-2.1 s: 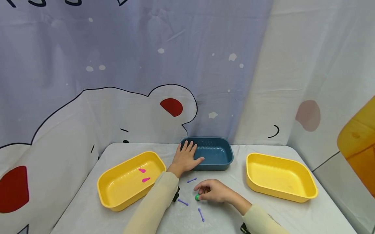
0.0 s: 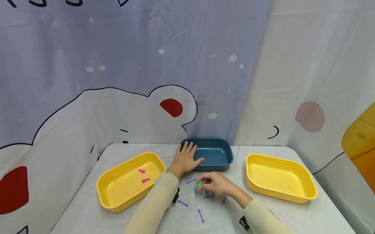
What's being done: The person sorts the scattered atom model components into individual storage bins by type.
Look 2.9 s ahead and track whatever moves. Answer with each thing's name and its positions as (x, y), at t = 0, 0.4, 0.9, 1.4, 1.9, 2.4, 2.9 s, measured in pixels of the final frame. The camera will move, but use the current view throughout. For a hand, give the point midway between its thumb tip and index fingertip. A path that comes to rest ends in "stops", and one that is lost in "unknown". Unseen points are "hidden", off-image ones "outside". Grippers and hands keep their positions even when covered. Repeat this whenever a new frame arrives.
small green atom ball: (199, 185) (202, 177) (207, 164) (209, 153) (210, 146) (214, 144) (215, 142)
right hand: (196, 184) (199, 177) (203, 164) (206, 153) (208, 146) (211, 143) (212, 141)

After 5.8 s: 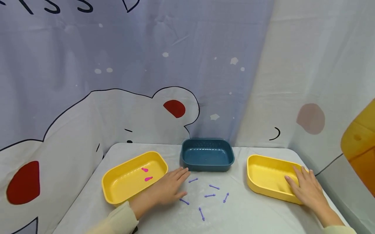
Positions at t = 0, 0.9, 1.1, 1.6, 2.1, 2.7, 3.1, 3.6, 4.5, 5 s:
purple bond stick: (185, 201) (185, 201) (185, 201) (185, 201) (186, 199) (198, 188) (209, 183) (228, 179) (254, 176) (260, 168)
left hand: (187, 181) (183, 194) (182, 197) (181, 198) (181, 196) (193, 187) (204, 181) (222, 177) (247, 174) (252, 166)

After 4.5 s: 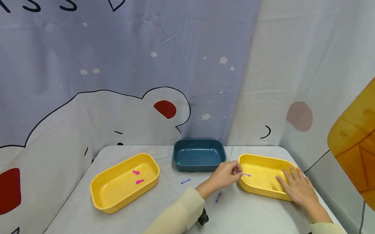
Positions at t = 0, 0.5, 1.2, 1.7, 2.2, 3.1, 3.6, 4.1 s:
purple bond stick: (246, 174) (251, 166) (254, 168) stops
left hand: (238, 173) (244, 165) (249, 161) (234, 162) (219, 172) (202, 184) stops

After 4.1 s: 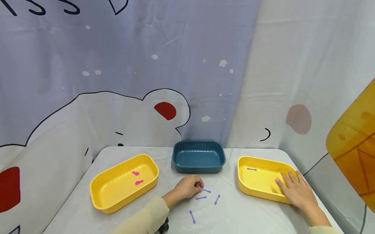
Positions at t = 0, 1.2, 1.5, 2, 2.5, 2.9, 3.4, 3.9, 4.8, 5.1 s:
purple bond stick: (206, 190) (225, 180) (233, 177) (247, 170) (253, 166) (250, 180) (250, 180) (250, 180) (250, 180) hidden
left hand: (200, 188) (218, 179) (227, 177) (240, 171) (245, 168) (249, 167) (241, 166) (226, 171) (194, 177) (187, 178)

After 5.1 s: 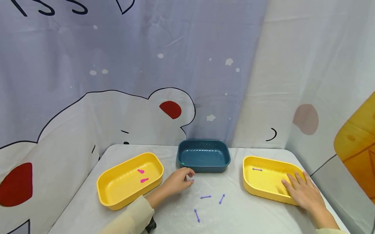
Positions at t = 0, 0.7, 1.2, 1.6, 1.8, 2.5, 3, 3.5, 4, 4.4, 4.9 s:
purple bond stick: (191, 181) (191, 181) (191, 181) (189, 181) (189, 182) (197, 177) (210, 173) (226, 173) (235, 172) (244, 169) (254, 165)
left hand: (192, 177) (184, 182) (184, 182) (184, 182) (184, 182) (191, 177) (204, 173) (219, 173) (229, 172) (236, 168) (246, 164)

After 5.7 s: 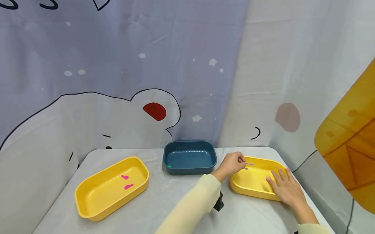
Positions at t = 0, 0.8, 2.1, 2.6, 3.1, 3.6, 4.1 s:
left hand: (241, 163) (236, 160) (213, 175) (199, 183) (190, 195) (187, 201) (188, 201)

